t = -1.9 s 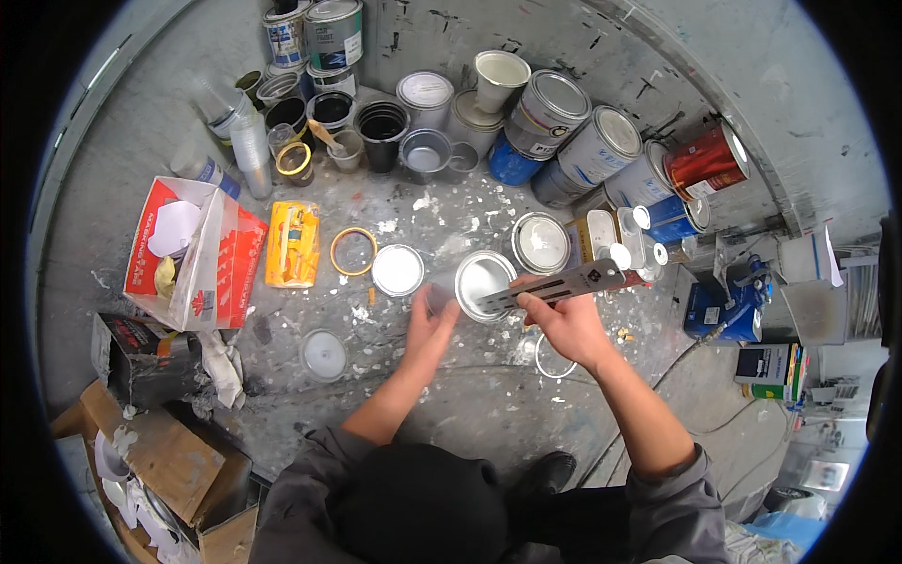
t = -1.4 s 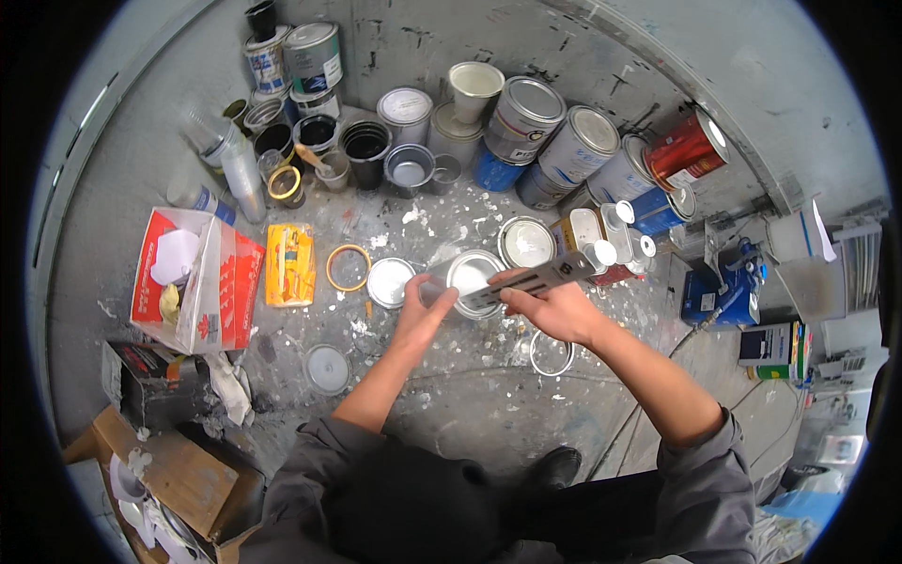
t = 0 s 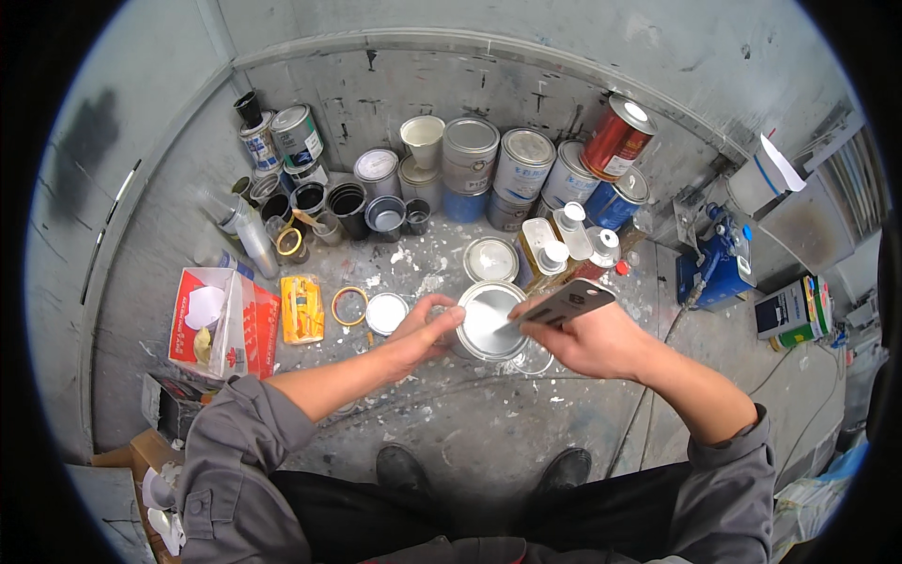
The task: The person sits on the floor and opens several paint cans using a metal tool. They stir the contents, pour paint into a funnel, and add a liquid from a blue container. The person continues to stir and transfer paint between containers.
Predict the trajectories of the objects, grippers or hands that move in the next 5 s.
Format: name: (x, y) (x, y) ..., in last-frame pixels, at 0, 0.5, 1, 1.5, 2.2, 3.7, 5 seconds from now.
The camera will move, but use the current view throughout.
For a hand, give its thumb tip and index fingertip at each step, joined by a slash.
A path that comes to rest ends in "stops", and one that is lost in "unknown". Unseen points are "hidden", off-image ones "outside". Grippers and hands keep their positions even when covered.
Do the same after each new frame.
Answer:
grey open can of white paint: (488, 320) (486, 323) (479, 327) (489, 336) (489, 333) (489, 342) (483, 334)
slotted metal stirring stick: (555, 307) (551, 298) (539, 329) (546, 309) (548, 309) (542, 325) (538, 332)
left hand: (460, 310)/(454, 306) (454, 311)/(451, 308) (450, 316)/(450, 311) (456, 323)/(454, 318) (456, 323)/(454, 317) (458, 328)/(455, 324) (453, 322)/(446, 321)
right hand: (527, 327)/(518, 311) (517, 321)/(505, 305) (513, 342)/(503, 330) (509, 332)/(498, 319) (517, 326)/(505, 313) (508, 348)/(494, 333) (510, 343)/(500, 331)

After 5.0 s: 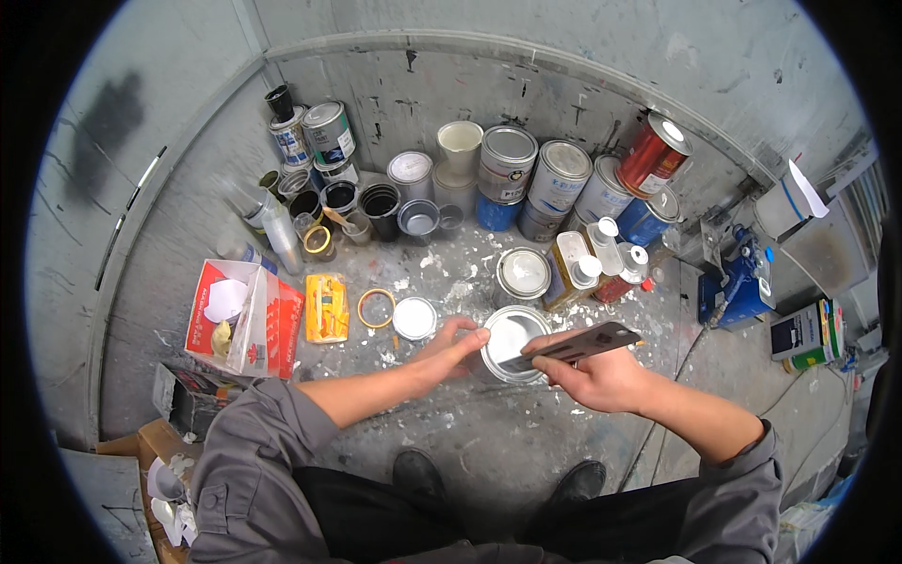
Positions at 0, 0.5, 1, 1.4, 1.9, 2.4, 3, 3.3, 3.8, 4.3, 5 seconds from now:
grey open can of white paint: (512, 344) (510, 339) (511, 339) (512, 341) (512, 333) (511, 337) (507, 331) (512, 332) (513, 329) (512, 319) (502, 330)
slotted metal stirring stick: (572, 347) (573, 324) (568, 347) (574, 336) (587, 316) (595, 357) (586, 343) (589, 335) (599, 312) (604, 286) (655, 323)
left hand: (484, 331)/(474, 329) (484, 329)/(473, 328) (481, 327)/(471, 325) (485, 329)/(473, 328) (486, 323)/(473, 321) (486, 334)/(464, 311) (482, 323)/(468, 318) (487, 324)/(473, 315) (486, 324)/(467, 307) (485, 312)/(467, 305) (484, 336)/(458, 315)
right hand: (545, 357)/(535, 344) (549, 334)/(539, 322) (540, 353)/(532, 344) (542, 350)/(531, 335) (554, 325)/(547, 308) (564, 347)/(547, 330) (551, 348)/(541, 332) (559, 338)/(548, 324) (566, 326)/(556, 313) (631, 269)/(614, 272) (639, 329)/(626, 317)

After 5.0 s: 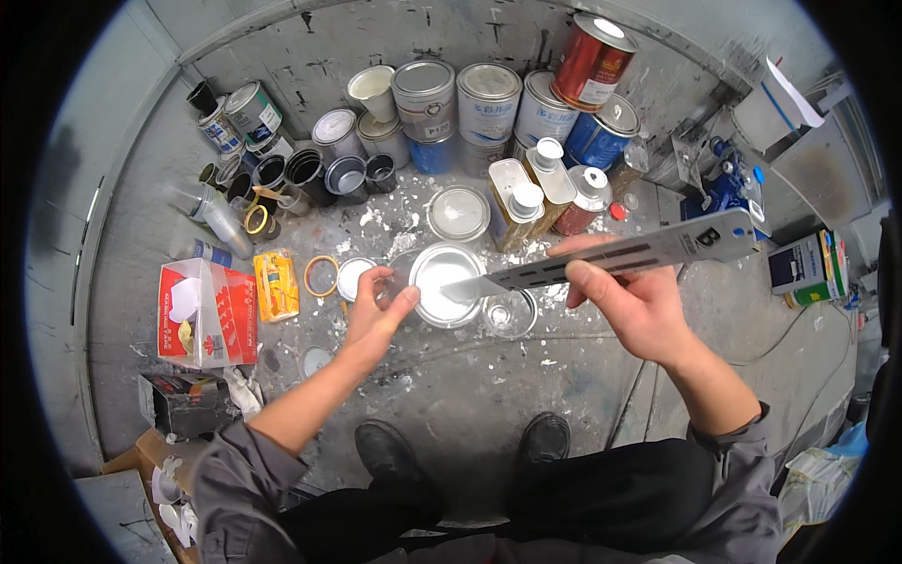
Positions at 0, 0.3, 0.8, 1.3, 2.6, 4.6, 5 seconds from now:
grey open can of white paint: (440, 283) (469, 293) (501, 283) (506, 280) (514, 275) (488, 291) (486, 297)
slotted metal stirring stick: (599, 261) (644, 293) (628, 320) (599, 318) (604, 320) (609, 415) (605, 393)
left hand: (415, 293)/(392, 273) (430, 312)/(400, 292) (440, 308)/(399, 283) (455, 316)/(405, 282) (463, 320)/(412, 281) (460, 306)/(414, 290) (461, 313)/(413, 293)
right hand: (575, 270)/(558, 255) (653, 295)/(637, 278) (603, 321)/(592, 308) (576, 321)/(570, 307) (580, 323)/(573, 310) (600, 415)/(588, 390) (594, 394)/(583, 367)

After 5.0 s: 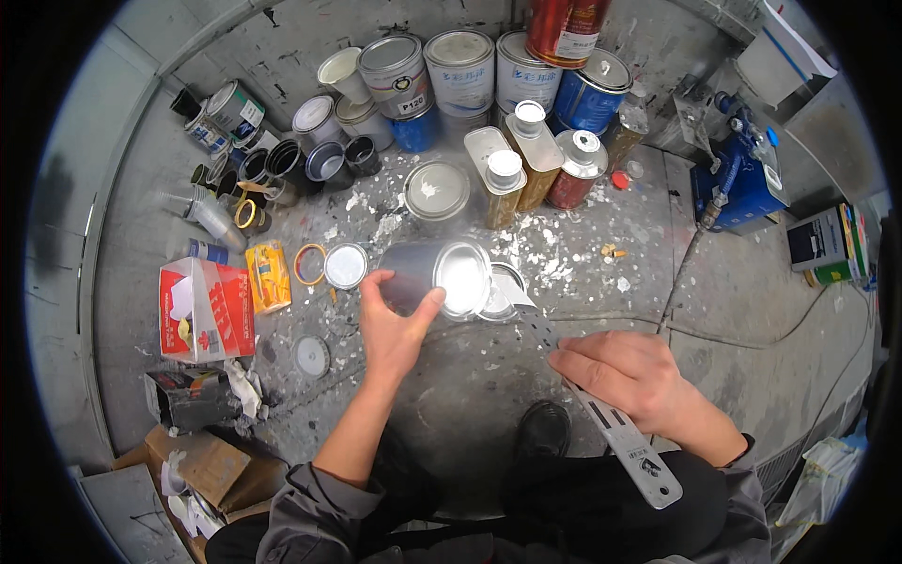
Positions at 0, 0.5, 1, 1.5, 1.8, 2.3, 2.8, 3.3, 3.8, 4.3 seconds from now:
grey open can of white paint: (435, 278) (435, 272) (450, 271) (390, 251) (363, 199) stops
slotted metal stirring stick: (586, 389) (550, 415) (589, 378) (586, 314) (570, 316) (579, 308) (563, 276) (694, 171) outside (682, 12)
clear plastic mixing cup: (500, 292) (500, 292) (500, 292) (500, 292) (500, 292) (500, 292) (497, 288) (594, 258) (668, 125) (771, 163)
blue rectangular metal can: (738, 186) (738, 186) (738, 186) (738, 186) (738, 186) (738, 186) (738, 186) (738, 186) (726, 183) (728, 261)
small blue cap: (772, 137) (772, 137) (772, 137) (772, 137) (772, 137) (772, 137) (772, 137) (772, 137) (751, 135) (750, 228)
left hand: (438, 294)/(391, 275) (439, 290)/(391, 273) (439, 289)/(397, 270) (340, 267)/(355, 267) (335, 215)/(342, 227) (418, 307)/(414, 290) (508, 318)/(499, 279) (578, 320)/(583, 240) (603, 234)/(558, 128) (697, 243)/(640, 137)
right hand: (575, 389)/(559, 358) (558, 417)/(538, 397) (564, 368)/(547, 343) (562, 316)/(556, 298) (557, 322)/(548, 302) (558, 312)/(549, 292) (537, 278)/(537, 276) (717, 195)/(696, 190) (732, 182)/(761, 175) (733, 296)/(762, 267)

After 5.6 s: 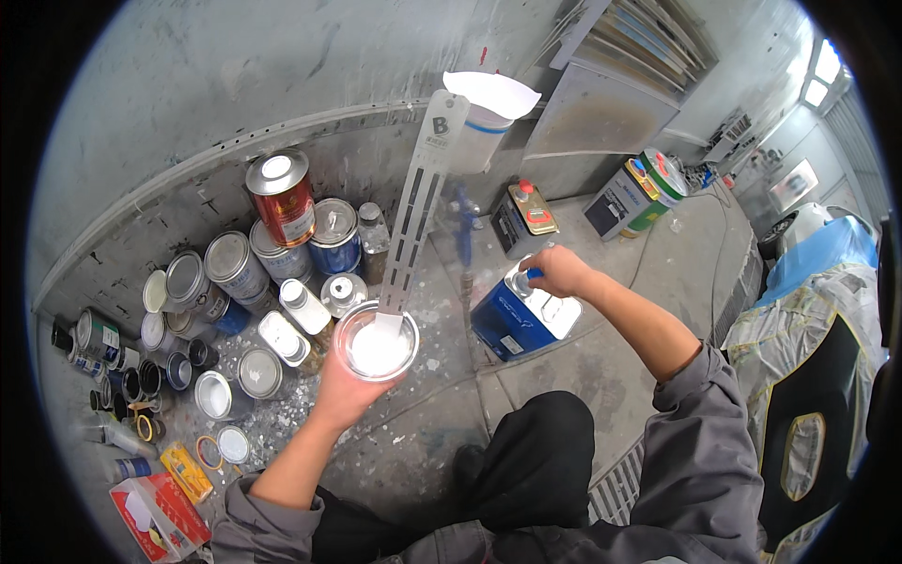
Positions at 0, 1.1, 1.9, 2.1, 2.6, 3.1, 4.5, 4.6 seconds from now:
slotted metal stirring stick: (419, 211) (414, 220) (478, 223) (504, 226) (491, 219) (489, 225) stops
clear plastic mixing cup: (376, 343) (382, 333) (422, 322) (439, 328) (424, 342) (413, 347) stops
blue rectangular metal can: (523, 313) (518, 308) (595, 324) (589, 339) (573, 366) (576, 376) stops
small blue cap: (533, 274) (557, 309) (631, 270) (613, 288) hidden hidden hidden hidden
left hand: (406, 375)/(370, 313) (404, 375)/(370, 316) (448, 367)/(411, 310) (465, 365)/(427, 312) (460, 364)/(418, 313) (451, 364)/(412, 315) stops
right hand: (533, 283)/(524, 272) (540, 330)/(561, 286) (634, 349)/(604, 287) (628, 365)/(594, 307) (577, 391)/(556, 334) (550, 390)/(537, 337) (544, 384)/(535, 333) (544, 383)/(536, 332)

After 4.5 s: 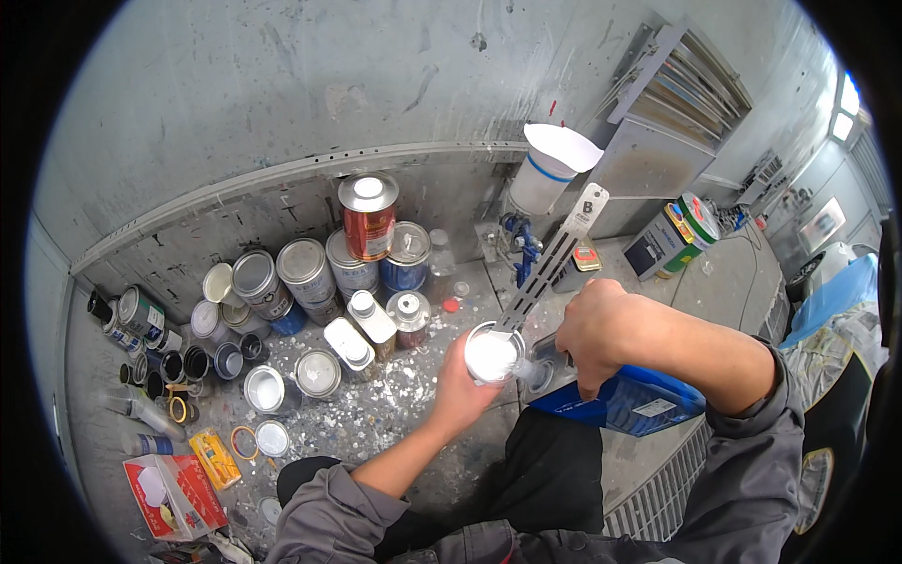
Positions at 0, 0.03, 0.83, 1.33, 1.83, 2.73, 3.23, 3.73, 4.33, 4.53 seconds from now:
slotted metal stirring stick: (550, 261) (549, 261) (558, 247) (548, 217) (483, 228) (484, 277) (485, 261) (502, 243) (476, 239) (475, 242)
clear plastic mixing cup: (493, 352) (493, 353) (501, 350) (498, 335) (447, 352) (425, 339) (420, 335) (422, 335) (418, 333) (415, 331)
blue rectangular metal can: (617, 386) (617, 386) (620, 385) (619, 347) (560, 272) (532, 276) stops
small blue cap: hidden hidden hidden (647, 302) (580, 265) (545, 267) (545, 267) hidden hidden hidden
left hand: (509, 376)/(482, 331) (509, 375)/(482, 331) (518, 372)/(489, 327) (522, 361)/(488, 309) (477, 376)/(437, 325) (452, 356)/(412, 312) (449, 356)/(405, 310) (450, 362)/(405, 301) (444, 357)/(402, 308) (444, 354)/(397, 305)
right hand: (594, 394)/(588, 353) (594, 393)/(588, 352) (610, 393)/(598, 351) (632, 335)/(635, 299) (558, 278)/(586, 255) (445, 323)/(435, 311) (440, 314)/(430, 302) (451, 295)/(442, 279) (438, 292)/(434, 282) (435, 300)/(432, 289)

